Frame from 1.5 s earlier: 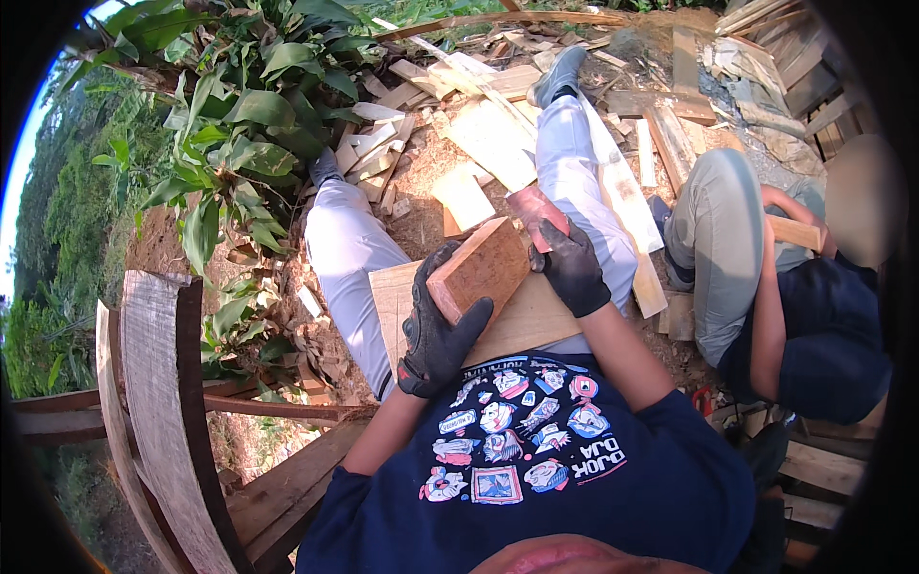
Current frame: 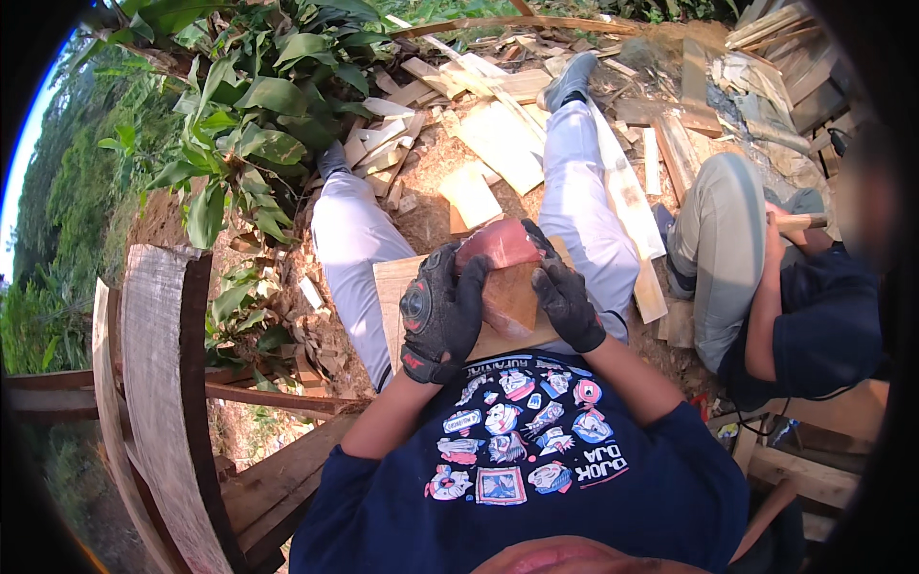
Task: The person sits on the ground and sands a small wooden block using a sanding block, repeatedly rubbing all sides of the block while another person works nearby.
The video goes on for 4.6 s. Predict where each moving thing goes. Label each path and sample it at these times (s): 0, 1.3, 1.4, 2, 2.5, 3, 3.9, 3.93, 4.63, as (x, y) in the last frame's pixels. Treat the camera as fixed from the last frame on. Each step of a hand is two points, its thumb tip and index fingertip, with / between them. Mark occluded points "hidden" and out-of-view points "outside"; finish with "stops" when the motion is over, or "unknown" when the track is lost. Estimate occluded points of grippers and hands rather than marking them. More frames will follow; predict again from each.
reddish-brown wooden block: (508, 291) (489, 306) (481, 285) (457, 256) (456, 253) (459, 258) (458, 258) stops
piece of red sandpaper: (498, 244) (426, 265) (413, 258) (433, 230) (435, 230) (419, 261) (424, 216) (434, 217) (434, 212)
left hand: (478, 259)/(470, 250) (387, 266)/(392, 253) (391, 269)/(385, 245) (422, 274)/(437, 233) (422, 259)/(439, 222) (395, 281)/(410, 258) (413, 242)/(410, 232) (421, 245)/(420, 230) (446, 211)/(439, 216)
right hand: (531, 274)/(525, 237) (479, 240)/(491, 233) (483, 207)/(473, 210) (465, 195)/(458, 191) (467, 199)/(461, 186) (464, 203)/(462, 188) (470, 193)/(455, 191) stops

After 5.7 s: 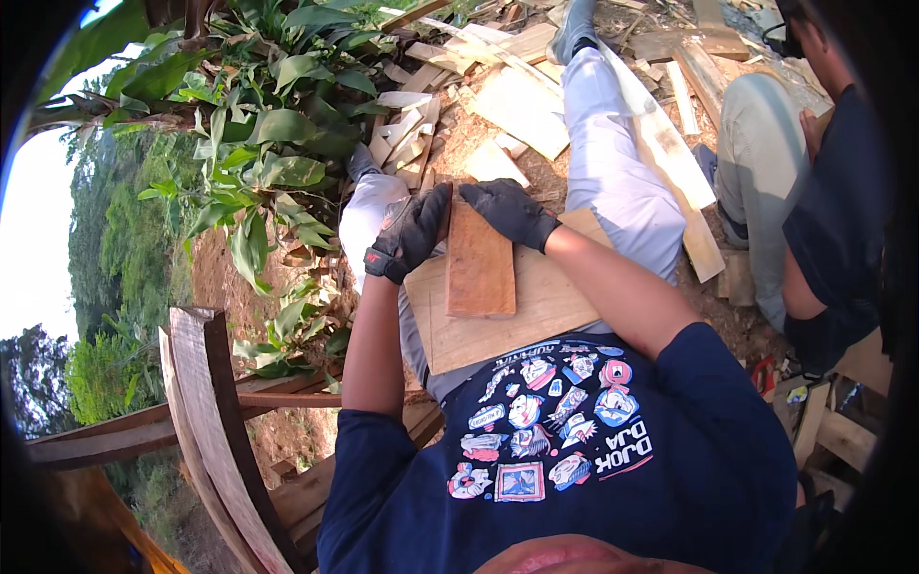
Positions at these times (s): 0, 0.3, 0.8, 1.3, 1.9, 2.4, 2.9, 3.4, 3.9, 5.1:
reddish-brown wooden block: (481, 258) (482, 253) (493, 263) (511, 270) (505, 264) (484, 250) (489, 265) (485, 260) (496, 263) (508, 242)
piece of red sandpaper: (444, 220) (448, 218) (457, 214) (483, 231) (467, 216) (446, 217) (453, 243) (441, 226) (467, 261) (479, 260)
left hand: (440, 209)/(443, 194) (461, 166)/(459, 177) (455, 225)/(460, 217) (475, 247)/(487, 226) (474, 219)/(464, 232) (437, 192)/(438, 200) (450, 218)/(456, 227) (433, 208)/(440, 210) (467, 244)/(469, 255) (474, 267)/(478, 256)
right hand: (475, 199)/(465, 188) (477, 195)/(466, 186) (473, 203)/(456, 195) (473, 213)/(459, 203) (479, 203)/(472, 200) (477, 182)/(472, 179) (468, 210)/(468, 204) (463, 205)/(466, 203) (470, 205)/(468, 202) (502, 209)/(496, 191)

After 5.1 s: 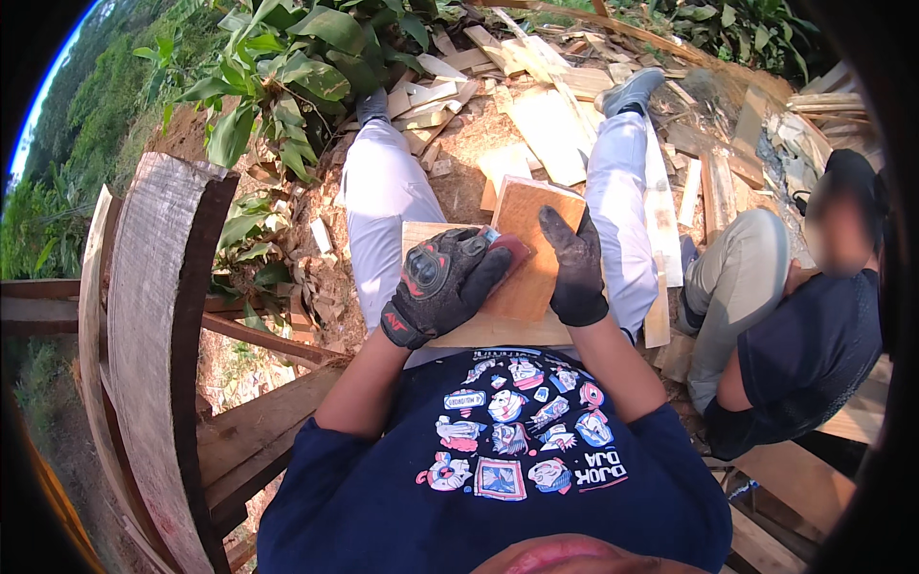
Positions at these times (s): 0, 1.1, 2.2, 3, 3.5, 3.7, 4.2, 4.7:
piece of red sandpaper: (505, 255) (523, 203) (511, 238) (434, 209) (489, 197) (493, 229) (480, 240) (496, 213)
left hand: (502, 260)/(501, 250) (528, 217)/(513, 213) (523, 265)/(496, 231) (433, 188)/(413, 195) (495, 226)/(494, 198) (492, 262)/(497, 227) (478, 278)/(485, 236) (488, 251)/(500, 223)
right hand: (542, 218)/(536, 198) (546, 204)/(513, 195) stops

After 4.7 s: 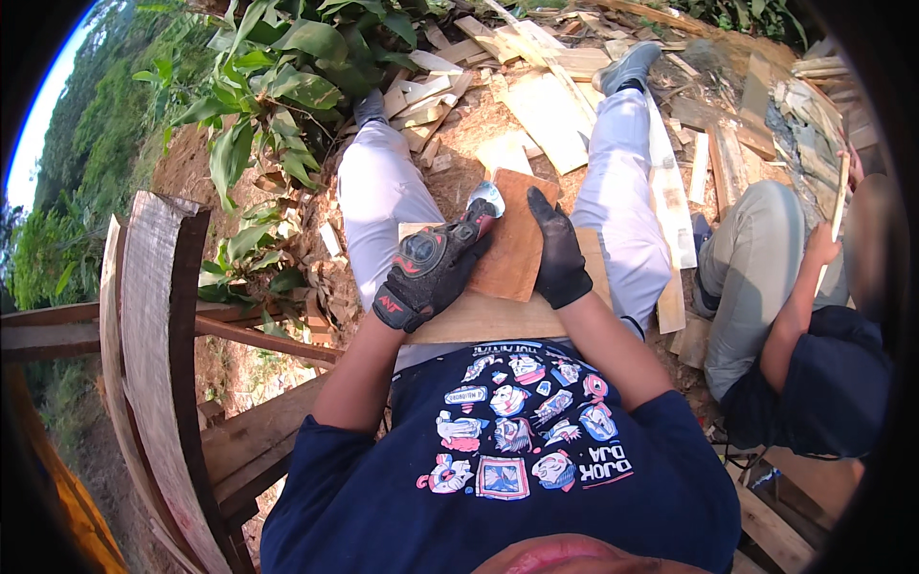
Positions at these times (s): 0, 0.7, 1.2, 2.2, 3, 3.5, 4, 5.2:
piece of red sandpaper: (484, 207) (502, 167) (482, 236) (488, 240) (478, 250) (475, 240) (481, 229) (494, 229)
left hand: (479, 246)/(489, 216) (498, 205)/(511, 172) (467, 275)/(479, 255) (501, 251)/(477, 227) (468, 210)/(456, 205) (476, 213)/(470, 202) (491, 253)/(474, 213) (509, 215)/(477, 221)

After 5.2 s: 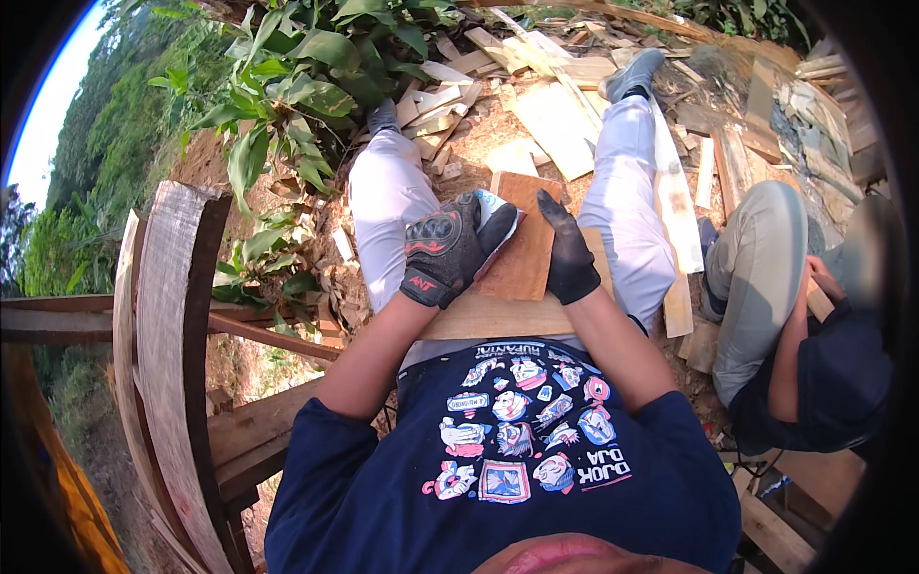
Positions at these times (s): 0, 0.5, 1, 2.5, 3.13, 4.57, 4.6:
piece of red sandpaper: (498, 230) (509, 244) (520, 193) (533, 243) (536, 165) (513, 283) (515, 284)
left hand: (512, 215)/(483, 223) (520, 245)/(498, 235) (526, 175)/(500, 168) (534, 232)/(508, 213) (548, 160)/(516, 144) (512, 257)/(488, 242) (511, 253)/(490, 238)
right hand: (540, 199)/(514, 188) (544, 192)/(510, 195) (544, 195)/(514, 191) (557, 190)/(517, 186) (551, 195)/(517, 192) (558, 184)/(519, 184) (559, 184)/(519, 184)

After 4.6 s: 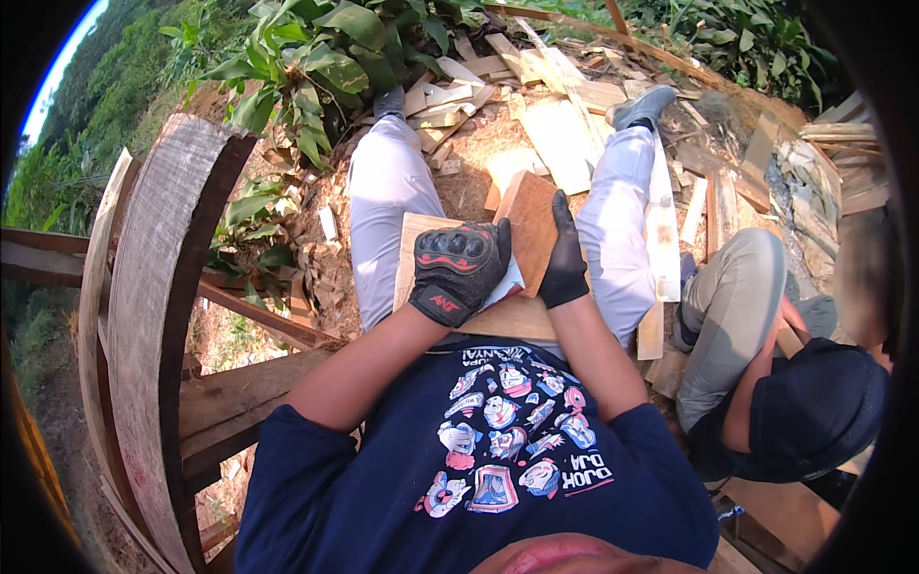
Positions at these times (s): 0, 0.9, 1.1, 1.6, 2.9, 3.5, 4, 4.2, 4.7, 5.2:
reddish-brown wooden block: (527, 234) (535, 237) (531, 238) (530, 252) (520, 254) (529, 240) (540, 220) (541, 217) (524, 199) (514, 230)
piece of red sandpaper: (507, 284) (513, 290) (511, 272) (527, 241) (520, 236) (509, 281) (509, 270) (505, 255) (490, 253) (534, 277)
left hand: (508, 254)/(489, 236) (517, 247)/(505, 239) (512, 222)/(501, 223) (523, 222)/(518, 189) (514, 196)/(517, 161) (505, 233)/(503, 207) (547, 239)/(500, 221) (541, 228)/(496, 214) (522, 222)/(492, 192) (531, 230)/(510, 197)
right hand: (563, 195)/(523, 189) (565, 201)/(525, 194) (558, 196)/(521, 190) (565, 201)/(522, 195) (550, 197)/(512, 189) (555, 200)/(518, 192) (582, 196)/(532, 184) (590, 198)/(538, 182) (488, 322)/(502, 270) (549, 310)/(557, 293)

